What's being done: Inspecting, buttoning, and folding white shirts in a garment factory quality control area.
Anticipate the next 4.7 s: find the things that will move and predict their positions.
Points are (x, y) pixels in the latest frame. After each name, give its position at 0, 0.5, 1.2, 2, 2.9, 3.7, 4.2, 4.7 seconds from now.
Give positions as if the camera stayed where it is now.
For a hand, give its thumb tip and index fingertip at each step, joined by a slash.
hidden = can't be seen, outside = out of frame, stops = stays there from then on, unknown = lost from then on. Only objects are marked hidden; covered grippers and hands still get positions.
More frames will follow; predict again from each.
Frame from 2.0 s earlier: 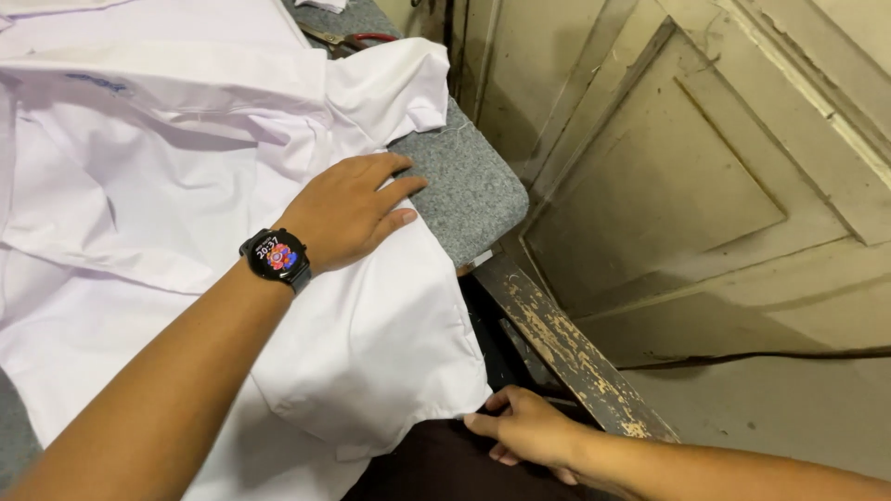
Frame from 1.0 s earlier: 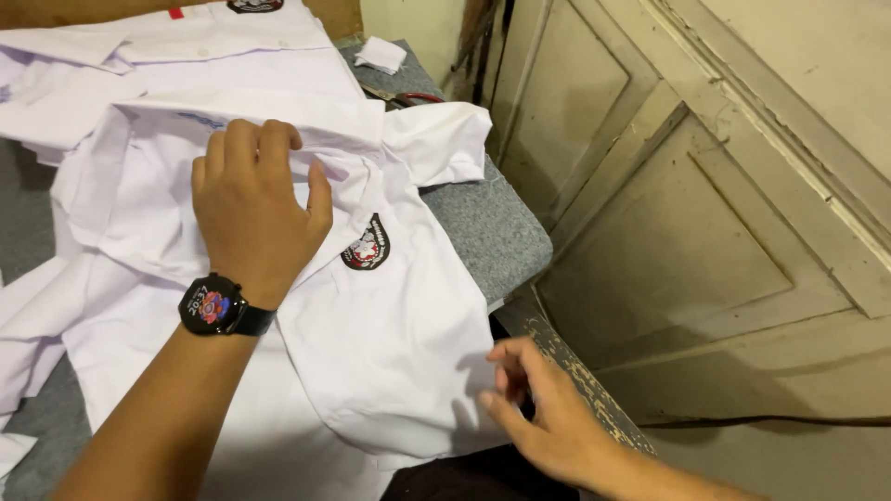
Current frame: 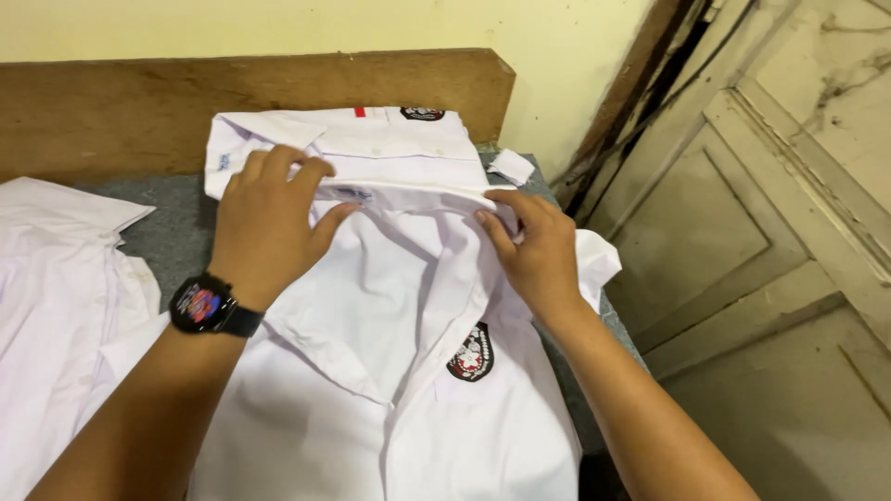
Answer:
white short-sleeved shirt with pocket badge: (390, 383) (386, 370) (378, 330) (377, 312) (361, 296) (366, 286) (373, 301) (372, 297)
left hand: (350, 212)/(332, 174) (320, 163)/(306, 127) (324, 240)/(326, 225) (369, 209)/(374, 219) (373, 205)/(370, 222) (377, 194)/(370, 221) (387, 228)/(376, 230) (367, 217)/(365, 232)
right hand: (478, 217)/(486, 197) (459, 211)/(479, 228) (434, 160)/(423, 138) (390, 226)/(377, 205) (381, 215)/(374, 200) (378, 216)/(387, 197) (391, 208)/(385, 215) (400, 214)/(407, 234)

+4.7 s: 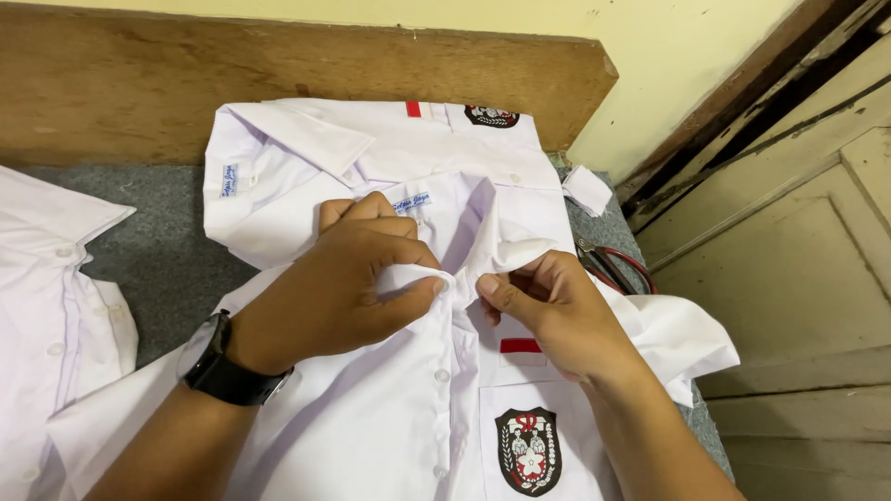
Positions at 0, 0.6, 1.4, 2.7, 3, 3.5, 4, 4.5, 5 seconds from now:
left hand: (435, 287)/(429, 305) (444, 286)/(424, 302) (462, 296)/(453, 301) (462, 300)/(450, 300) (436, 307)/(432, 303) (447, 296)/(446, 296) stops
right hand: (477, 283)/(484, 310) (470, 298)/(499, 317) (478, 290)/(477, 309) (473, 286)/(508, 310) (478, 298)/(508, 315) (467, 291)/(499, 314) (462, 293)/(466, 305) (467, 288)/(492, 316) (466, 289)/(483, 315)

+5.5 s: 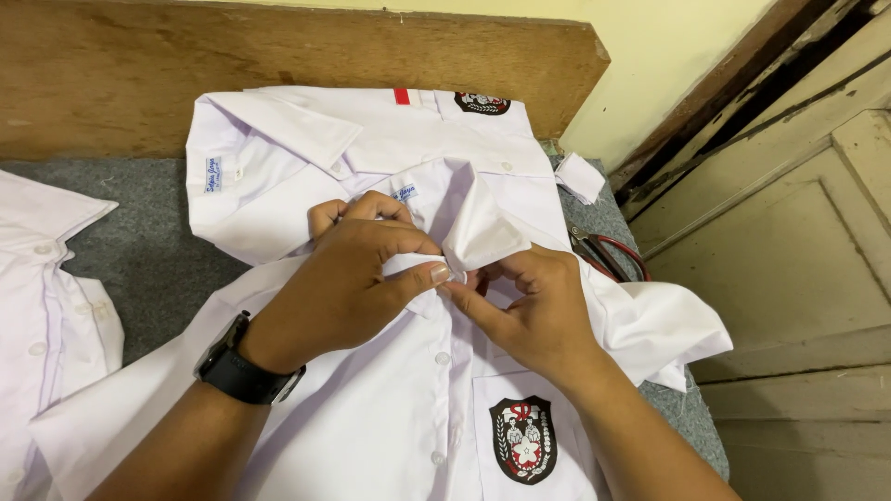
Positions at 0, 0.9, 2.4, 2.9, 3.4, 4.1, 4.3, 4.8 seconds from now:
left hand: (444, 272)/(453, 283) (431, 286)/(507, 238) (434, 257)/(437, 256) (439, 264)/(446, 252) (438, 264)/(444, 252) (434, 255)/(431, 245) (428, 252)/(428, 245) (440, 253)/(434, 248)
right hand: (444, 288)/(472, 294) (453, 284)/(474, 287) (453, 266)/(457, 251) (455, 265)/(464, 250) (456, 264)/(465, 259) (452, 264)/(457, 255) (451, 271)/(451, 264) (461, 265)/(457, 245)

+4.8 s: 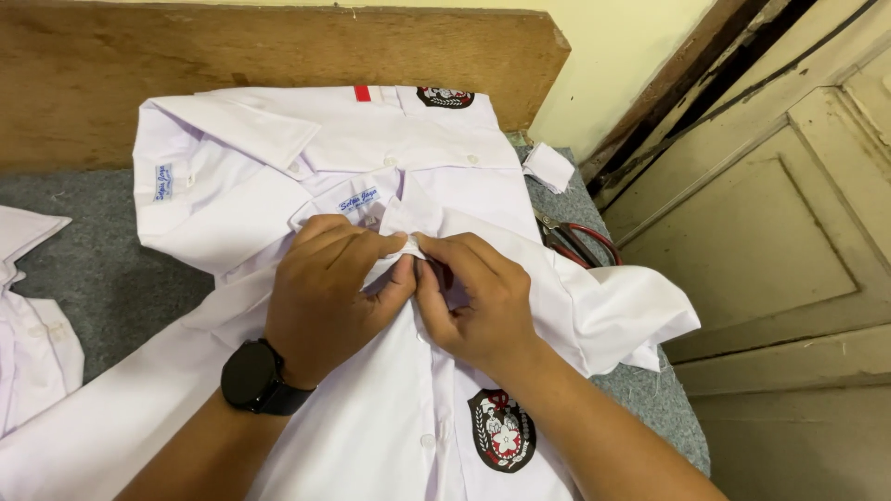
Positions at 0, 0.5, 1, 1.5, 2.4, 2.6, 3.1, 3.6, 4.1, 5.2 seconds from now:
left hand: (404, 251)/(397, 246) (401, 255)/(404, 250) (404, 258)/(401, 266) (402, 259)/(399, 265) (403, 270)/(387, 262) (398, 266)/(389, 264) (386, 270)/(426, 256) (406, 269)/(387, 286) (412, 275)/(401, 300) (391, 273)/(409, 294)
right hand: (425, 262)/(418, 242) (425, 252)/(422, 249) (423, 257)/(422, 257) (422, 254)/(419, 254) (420, 265)/(408, 251) (419, 265)/(407, 251) (418, 276)/(413, 270) (418, 265)/(415, 259) (436, 258)/(421, 282) (416, 263)/(412, 278)

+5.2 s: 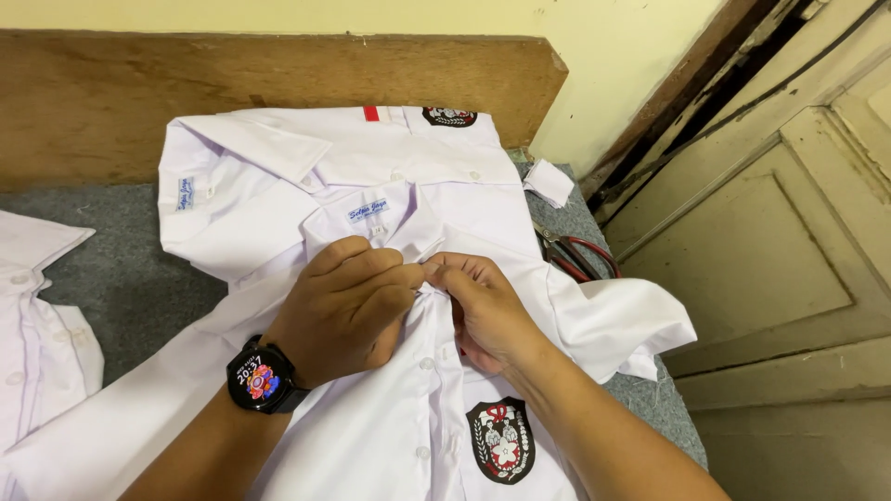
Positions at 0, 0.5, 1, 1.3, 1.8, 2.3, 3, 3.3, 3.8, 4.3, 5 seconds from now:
white short-sleeved shirt with pocket badge: (415, 398) (418, 395) (414, 396) (416, 394) (417, 394) (411, 395) (414, 398) (406, 403) (410, 403) (397, 400) (376, 377)
left hand: (397, 283)/(414, 302) (419, 294)/(404, 320) (408, 285)/(374, 319) (401, 292)/(399, 323) (401, 288)/(391, 297) (397, 269)/(378, 271) (399, 267)/(378, 195) (392, 260)/(380, 264) (418, 329)/(362, 310) (328, 259)/(295, 272) (314, 237)/(293, 240)
right hand: (421, 274)/(417, 289) (429, 265)/(432, 287) (420, 280)/(420, 282) (423, 275)/(413, 272) (420, 274)/(406, 262) (415, 289)/(401, 273) (469, 266)/(459, 257) (457, 270)/(464, 214) (501, 274)/(464, 249) (450, 283)/(458, 261) (401, 285)/(420, 276)

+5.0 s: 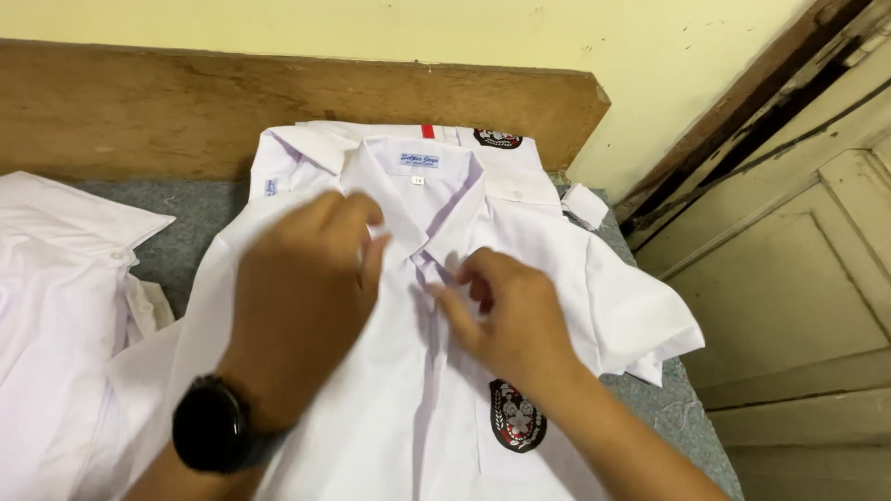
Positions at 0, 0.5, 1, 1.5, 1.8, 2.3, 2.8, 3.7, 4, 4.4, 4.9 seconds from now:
left hand: (379, 238)/(363, 239) (418, 337)/(406, 349) (421, 331)/(420, 343) (444, 317)/(446, 328) (440, 316)/(443, 328) (441, 323)/(443, 328) (462, 327)/(449, 338) (446, 326)/(445, 341) (419, 318)/(412, 334) (422, 332)/(419, 342) (433, 331)/(435, 343)
right hand: (448, 288)/(465, 282) (435, 331)/(437, 292) (440, 324)/(452, 297) (450, 323)/(463, 290) (451, 321)/(474, 296) (445, 325)/(456, 333) (452, 325)/(457, 336) (448, 333)/(480, 337) (452, 316)/(485, 330) (448, 326)/(473, 339) (443, 332)/(460, 345)

